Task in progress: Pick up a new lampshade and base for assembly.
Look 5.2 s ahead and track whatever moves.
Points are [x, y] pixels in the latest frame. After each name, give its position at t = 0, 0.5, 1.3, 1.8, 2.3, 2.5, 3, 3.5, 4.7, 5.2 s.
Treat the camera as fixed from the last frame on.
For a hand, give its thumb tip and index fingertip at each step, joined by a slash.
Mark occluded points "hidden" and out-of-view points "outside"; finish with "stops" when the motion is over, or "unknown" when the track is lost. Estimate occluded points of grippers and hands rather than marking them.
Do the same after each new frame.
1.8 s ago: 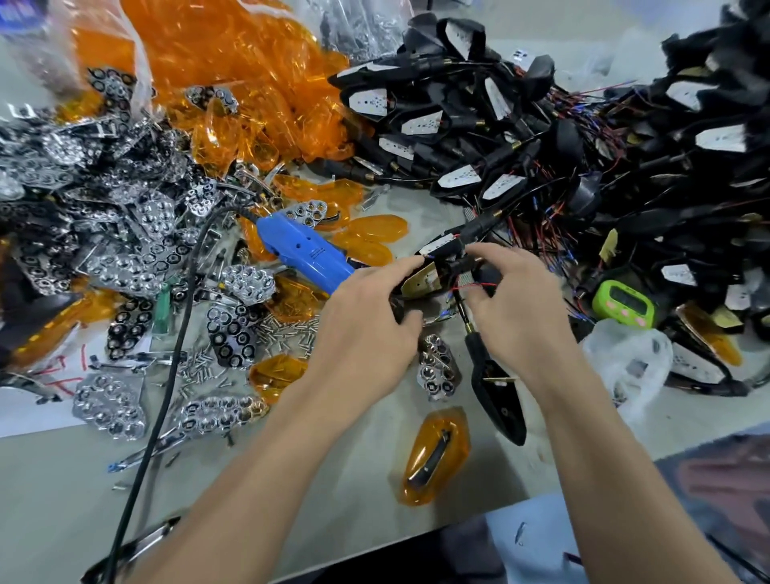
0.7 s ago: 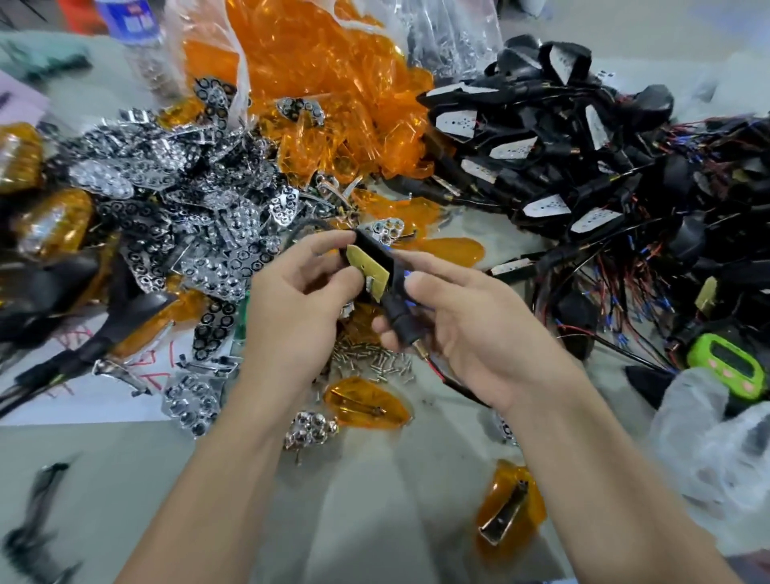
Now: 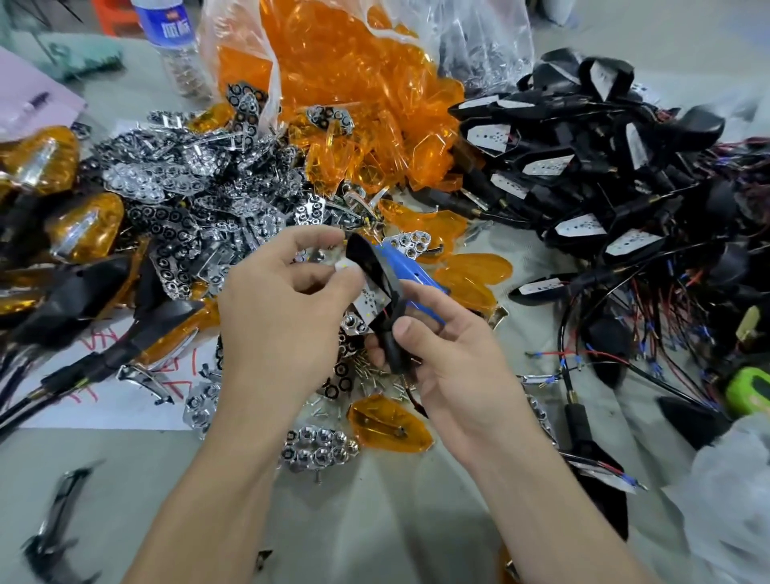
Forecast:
black lamp base with LED board and cable: [378, 287] [369, 296] [329, 292] [288, 309] [287, 291] [322, 285] [335, 296] [342, 302] [366, 281] [362, 292]
chrome reflector insert: hidden hidden hidden hidden [306, 199] [317, 243] [330, 261] [342, 285] [347, 272] [349, 282]
left hand: [357, 265]/[349, 236] [358, 261]/[317, 183] [327, 290]/[340, 280] [283, 300]/[296, 284] [279, 284]/[289, 272] [315, 274]/[326, 256] [343, 265]/[357, 243] [335, 267]/[357, 258] [342, 288]/[351, 241] [338, 288]/[347, 250]
right hand: [388, 329]/[384, 289] [376, 330]/[364, 300] [332, 286]/[342, 307] [296, 218]/[300, 212] [318, 189]/[292, 159] [342, 263]/[330, 246] [345, 316]/[342, 262] [359, 322]/[343, 299] [359, 294]/[371, 244] [375, 288]/[390, 316]

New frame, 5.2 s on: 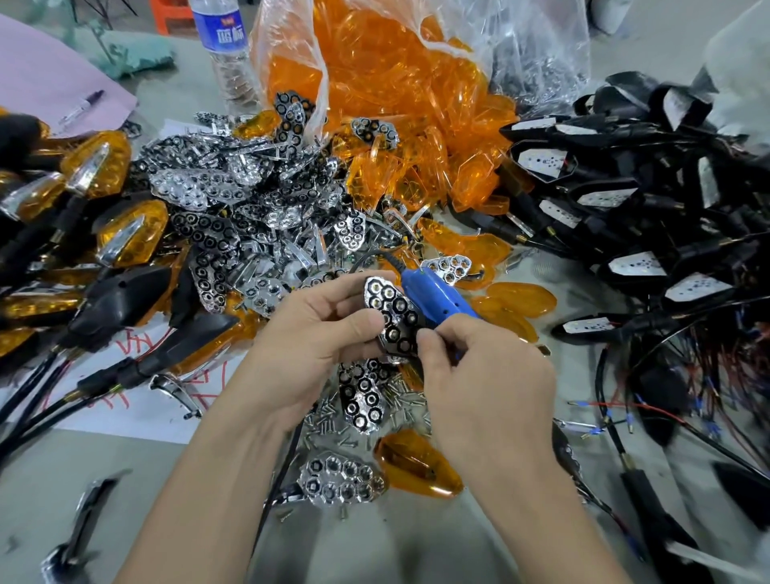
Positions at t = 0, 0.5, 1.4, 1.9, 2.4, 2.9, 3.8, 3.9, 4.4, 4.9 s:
black lamp base with LED board and cable: [403, 325] [398, 334] [403, 331] [394, 343] [389, 358] [380, 396] [365, 393] [369, 386] [373, 366] [383, 383]
chrome reflector insert: [391, 314] [386, 319] [396, 309] [385, 326] [378, 348] [372, 383] [372, 385] [371, 381] [405, 345] [393, 353]
left hand: [379, 320]/[390, 279] [373, 316]/[393, 280] [399, 327]/[421, 268] [389, 304]/[413, 311] [374, 298]/[402, 315] [368, 331]/[402, 356] [362, 340]/[388, 341] [355, 334]/[391, 333] [350, 341]/[379, 323] [365, 340]/[376, 330]
right hand: [417, 323]/[431, 354] [410, 325]/[415, 326] [409, 329]/[406, 320] [392, 332]/[399, 327] [387, 355]/[396, 347] [366, 369]/[391, 365] [364, 431]/[367, 390] [382, 418]/[383, 392] [431, 377]/[420, 377] [413, 365]/[409, 379]

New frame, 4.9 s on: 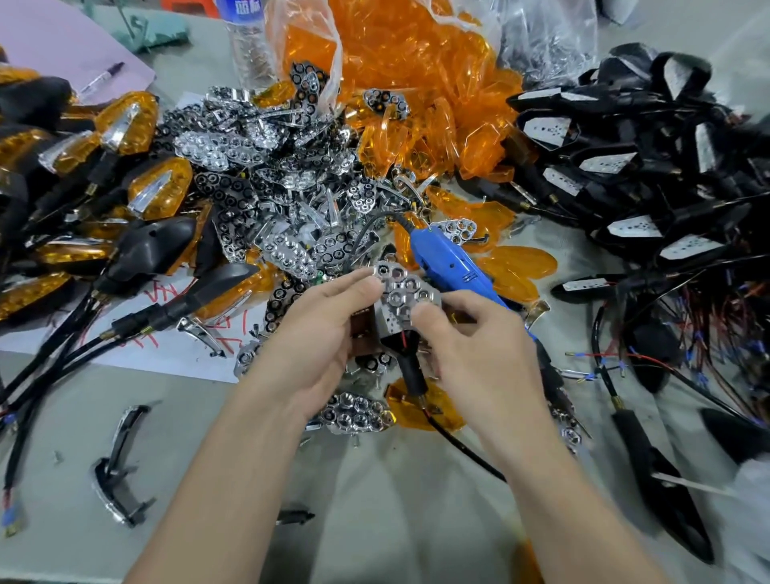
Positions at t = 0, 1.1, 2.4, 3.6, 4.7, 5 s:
black lamp base with LED board and cable: [396, 325] [396, 321] [398, 336] [427, 305] [434, 275] [437, 275]
chrome reflector insert: [407, 293] [413, 312] [411, 334] [420, 284] [418, 271] [414, 274]
left hand: [380, 285]/[390, 277] [395, 285]/[416, 274] [377, 284]/[418, 291] [415, 301]/[418, 224] [447, 287]/[422, 229] [435, 290]/[417, 251]
right hand: [425, 302]/[421, 319] [388, 354]/[397, 292] [383, 366]/[413, 318] [424, 349]/[411, 289] [430, 327]/[425, 277] [430, 325]/[425, 272]

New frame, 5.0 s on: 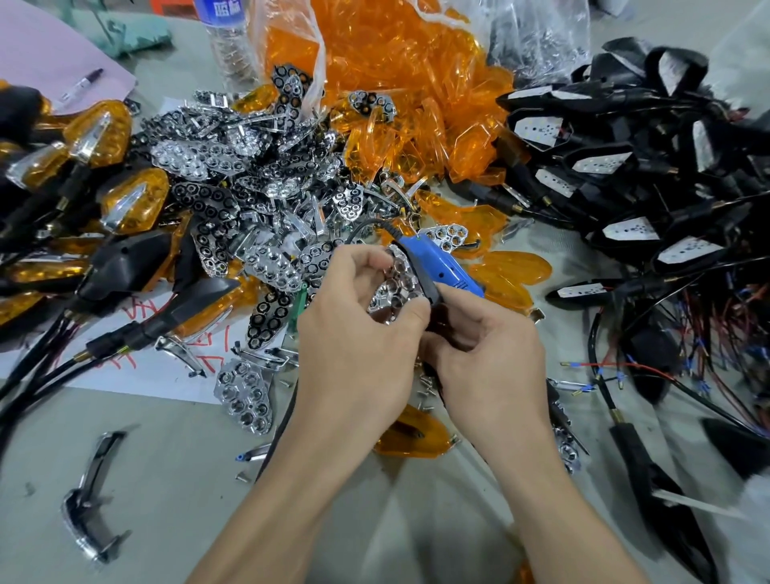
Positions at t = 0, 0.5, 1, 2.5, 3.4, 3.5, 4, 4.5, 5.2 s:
black lamp base with LED board and cable: [421, 289] [432, 306] [425, 314] [425, 310] [356, 313] [352, 321] [341, 358] [357, 351] [356, 335]
chrome reflector insert: [396, 289] [410, 296] [417, 297] [422, 293] [349, 292] [345, 301] [340, 339] [356, 332] [348, 317]
amber lampshade with chrome strip: [413, 432] [413, 432] [413, 432] [413, 432] [404, 418] [402, 413] [411, 410] [411, 368] [373, 328]
left hand: [419, 305]/[399, 266] [405, 283]/[412, 250] [377, 289]/[416, 240] [419, 296]/[439, 288] [350, 292]/[360, 298] [347, 300]/[361, 297] [344, 336]/[356, 315] [365, 328]/[379, 294] [361, 320]/[374, 307]
right hand: [416, 341]/[408, 286] [424, 345]/[422, 284] [414, 322]/[411, 297] [415, 318]/[412, 302] [413, 410]/[401, 378] [393, 432]/[386, 369] [444, 369]/[403, 374] [424, 320]/[406, 297] [376, 347]/[361, 281]

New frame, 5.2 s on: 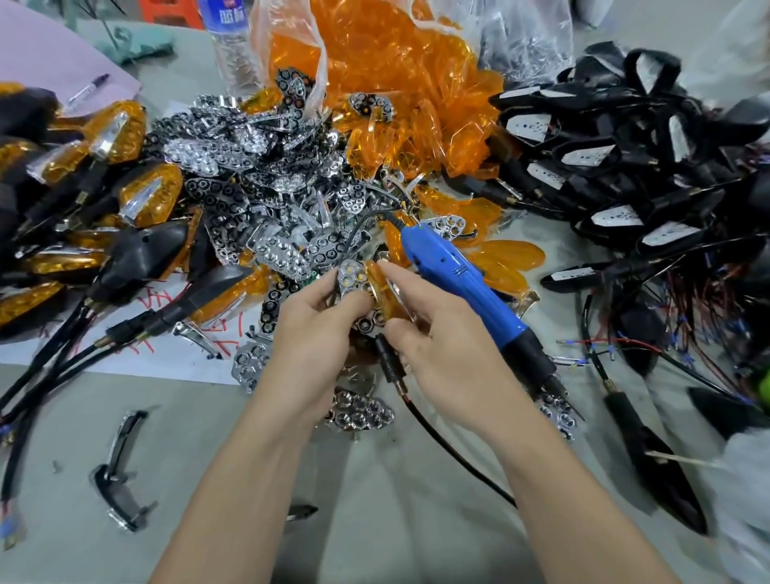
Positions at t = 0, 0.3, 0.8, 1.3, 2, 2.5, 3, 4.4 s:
black lamp base with LED board and cable: [366, 313] [379, 321] [390, 303] [397, 310] [397, 315] [410, 295] [414, 290] [448, 279]
amber lampshade with chrome strip: [387, 295] [384, 290] [404, 288] [413, 299] [403, 311] [405, 300] [409, 299] [454, 292]
left hand: [370, 299]/[382, 286] [375, 296]/[393, 274] [386, 300]/[393, 259] [399, 316]/[405, 268] [393, 296]/[411, 275] [396, 306]/[408, 266] [395, 287]/[409, 267] [455, 292]/[437, 258]
right hand: [386, 322]/[370, 261] [378, 322]/[380, 259] [392, 317]/[391, 255] [406, 333]/[399, 285] [384, 327]/[387, 263] [394, 326]/[397, 266] [389, 324]/[397, 263] [456, 311]/[457, 252]

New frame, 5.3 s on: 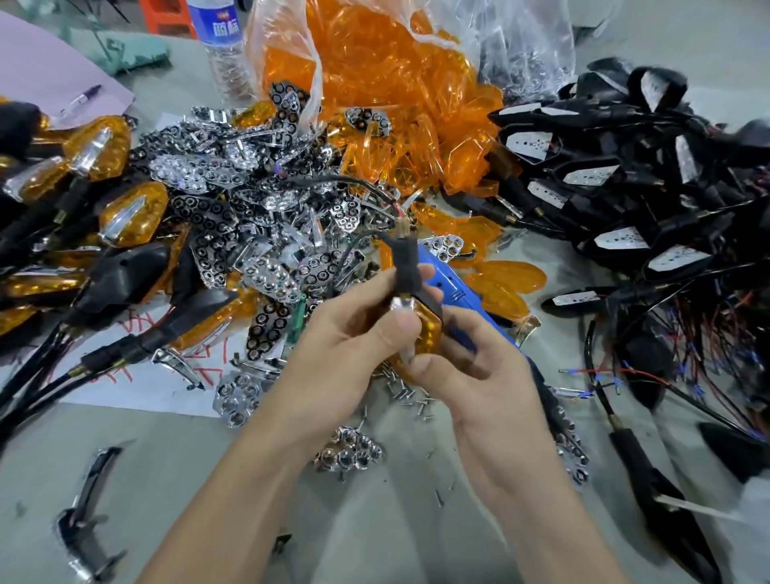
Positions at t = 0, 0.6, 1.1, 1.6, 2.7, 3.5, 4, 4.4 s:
black lamp base with LED board and cable: [415, 301] [417, 304] [417, 303] [427, 294] [428, 314] [274, 247] [328, 292] [347, 298]
amber lampshade with chrome strip: [416, 335] [424, 336] [423, 321] [429, 314] hidden [241, 214] hidden hidden
left hand: [419, 306]/[435, 270] [421, 329]/[451, 293] [402, 294]/[414, 279] [393, 304]/[397, 286] [420, 318]/[455, 299] [259, 236]/[270, 186] [311, 271]/[341, 238] [338, 278]/[363, 241]
right hand: [403, 364]/[417, 308] [384, 357]/[397, 279] [408, 359]/[423, 292] [417, 317]/[440, 277] [411, 326]/[416, 274] [404, 353]/[399, 347] [392, 365]/[399, 367] [399, 339]/[397, 328]

